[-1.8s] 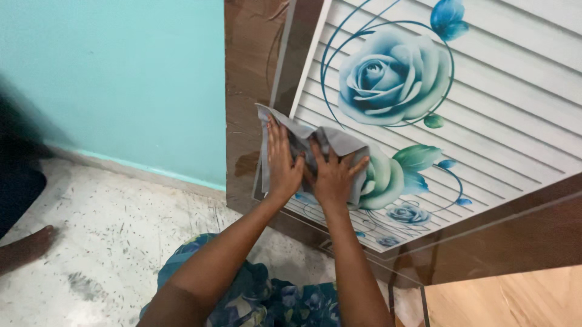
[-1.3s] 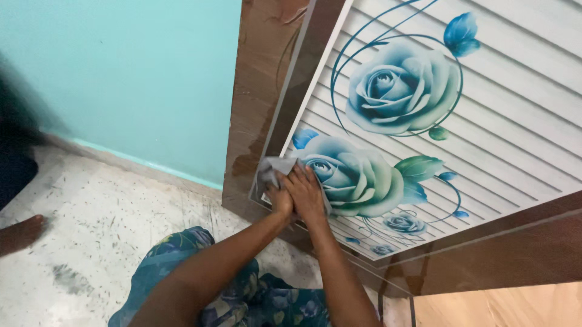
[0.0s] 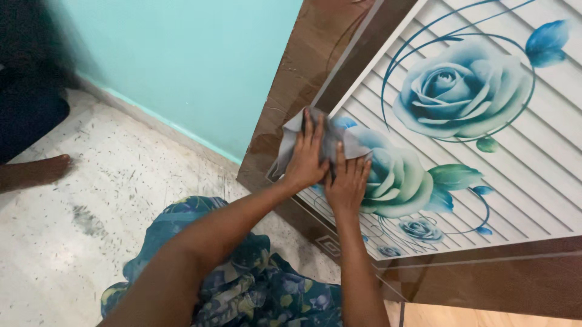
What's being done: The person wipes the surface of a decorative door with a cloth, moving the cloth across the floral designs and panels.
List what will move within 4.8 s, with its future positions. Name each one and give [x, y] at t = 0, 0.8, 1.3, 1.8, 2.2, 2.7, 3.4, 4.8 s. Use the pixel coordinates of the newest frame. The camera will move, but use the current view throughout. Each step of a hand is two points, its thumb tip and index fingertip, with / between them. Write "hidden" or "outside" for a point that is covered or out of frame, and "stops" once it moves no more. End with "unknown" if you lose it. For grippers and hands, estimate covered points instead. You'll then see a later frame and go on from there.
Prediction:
grey cleaning cloth: [320, 147] [298, 147] [291, 134] [349, 157] [365, 170] [327, 189] [437, 201] [343, 221]
left hand: [328, 162]/[315, 120] [300, 139]/[277, 133] [303, 123]/[276, 101] [358, 172]/[361, 135] [365, 189]/[373, 159] [327, 203]/[332, 179] [415, 207]/[437, 176] [337, 236]/[338, 211]
right hand: [326, 170]/[337, 147] [303, 166]/[308, 138] [299, 159]/[311, 135] [351, 191]/[372, 175] [357, 191]/[384, 175] [331, 206]/[338, 189] [418, 210]/[476, 205] [349, 229]/[345, 217]

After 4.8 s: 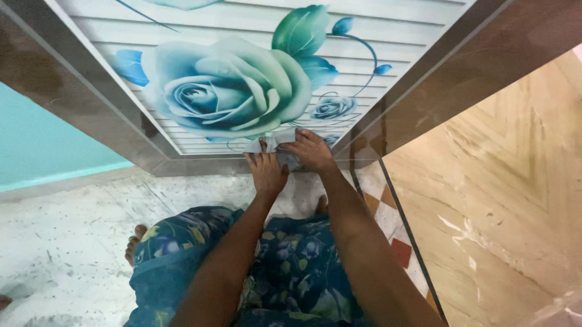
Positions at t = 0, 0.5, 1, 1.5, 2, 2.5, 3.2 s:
grey cleaning cloth: [283, 148] [195, 146] [181, 87] [340, 56] [498, 64] [536, 23] outside
left hand: [287, 166]/[271, 143] [228, 152]/[198, 148] [194, 101]/[139, 85] [361, 62]/outside [512, 88]/[573, 45] [512, 53]/outside outside
right hand: [294, 150]/[282, 142] [213, 153]/[200, 139] [187, 107]/[195, 80] [350, 59]/[387, 22] [496, 81]/[531, 80] [522, 40]/[550, 44] outside

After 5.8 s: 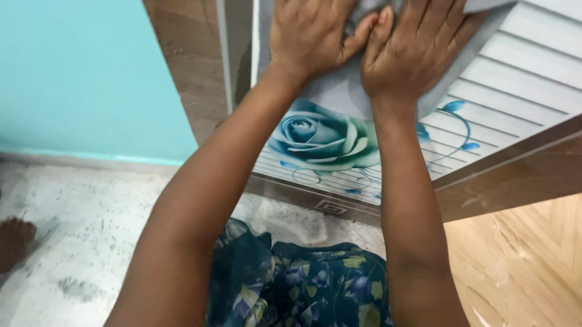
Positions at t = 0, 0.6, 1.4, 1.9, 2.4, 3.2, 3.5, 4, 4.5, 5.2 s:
grey cleaning cloth: [364, 50] [321, 93] [300, 129] [287, 149] [305, 125] [382, 143] [380, 151] [378, 167] [385, 188] [322, 198]
right hand: [385, 13]/outside [330, 91]/[351, 61] [297, 130]/[309, 108] [284, 146]/[288, 128] [307, 127]/[309, 102] [400, 139]/[437, 128] [393, 150]/[427, 141] [385, 161]/[398, 144] [386, 190]/[391, 178] [334, 193]/[320, 183]

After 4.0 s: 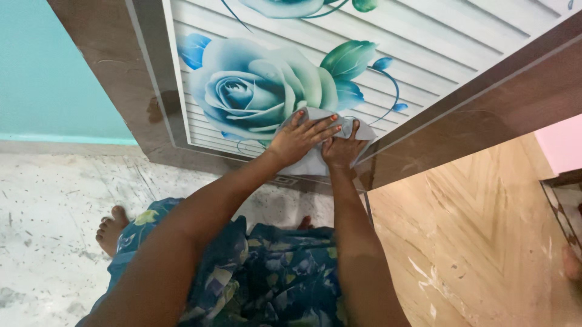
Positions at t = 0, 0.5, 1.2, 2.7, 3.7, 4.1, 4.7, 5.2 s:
grey cleaning cloth: [323, 143] [331, 163] [271, 174] [206, 54] outside outside outside [122, 42]
left hand: [315, 137]/[339, 127] [305, 171]/[326, 159] [263, 197]/[258, 167] [208, 66]/[157, 14] outside outside outside [127, 39]/outside
right hand: [331, 136]/[343, 119] [332, 164]/[337, 153] [283, 169]/[268, 159] [220, 54]/[240, 14] [350, 7]/outside outside [184, 23]/outside [125, 58]/outside

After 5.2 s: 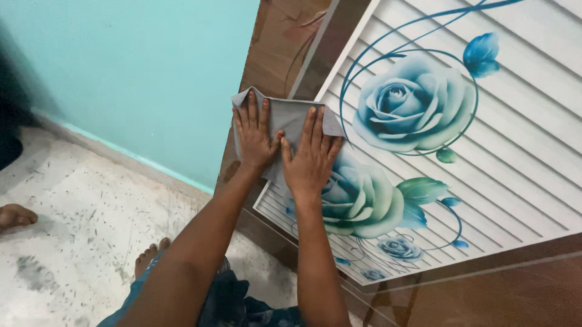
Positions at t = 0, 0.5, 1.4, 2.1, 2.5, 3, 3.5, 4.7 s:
grey cleaning cloth: [285, 132] [369, 146] [352, 210] [284, 178] [290, 181] [390, 230] [400, 261] [313, 203]
left hand: [285, 130]/[265, 99] [364, 149]/[351, 114] [342, 219]/[357, 198] [288, 183]/[284, 159] [291, 185]/[285, 160] [335, 185]/[321, 144] [337, 181]/[311, 144] [312, 183]/[298, 145]
right hand: [283, 141]/[316, 111] [382, 147]/[433, 136] [365, 206]/[396, 197] [292, 183]/[296, 165] [295, 187]/[297, 166] [421, 231]/[455, 230] [421, 252]/[430, 237] [304, 191]/[306, 174]

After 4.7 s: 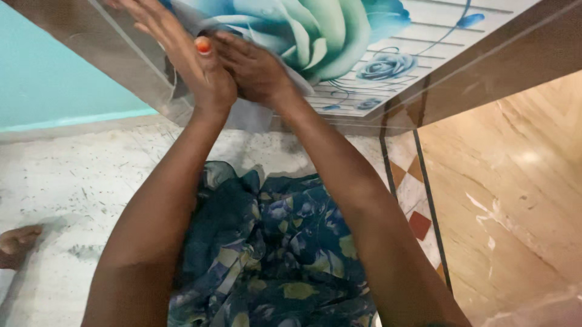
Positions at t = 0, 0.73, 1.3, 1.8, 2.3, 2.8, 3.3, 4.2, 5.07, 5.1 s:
grey cleaning cloth: [244, 82] [441, 93] [422, 77] [288, 24] [209, 57] [272, 104] [380, 92] [294, 119] [335, 23] [341, 28]
left hand: [205, 61]/[144, 9] [245, 44]/[162, 9] [236, 47]/[159, 10] [217, 60]/[140, 8] [204, 48]/outside [232, 36]/outside [233, 28]/outside [229, 26]/outside [195, 54]/[141, 18] [196, 54]/[141, 17]
right hand: [223, 71]/[208, 47] [439, 58]/[475, 50] [444, 42]/[453, 53] outside [201, 54]/[178, 37] [258, 94]/[240, 82] [367, 91]/[382, 63] [290, 116]/[270, 111] outside outside

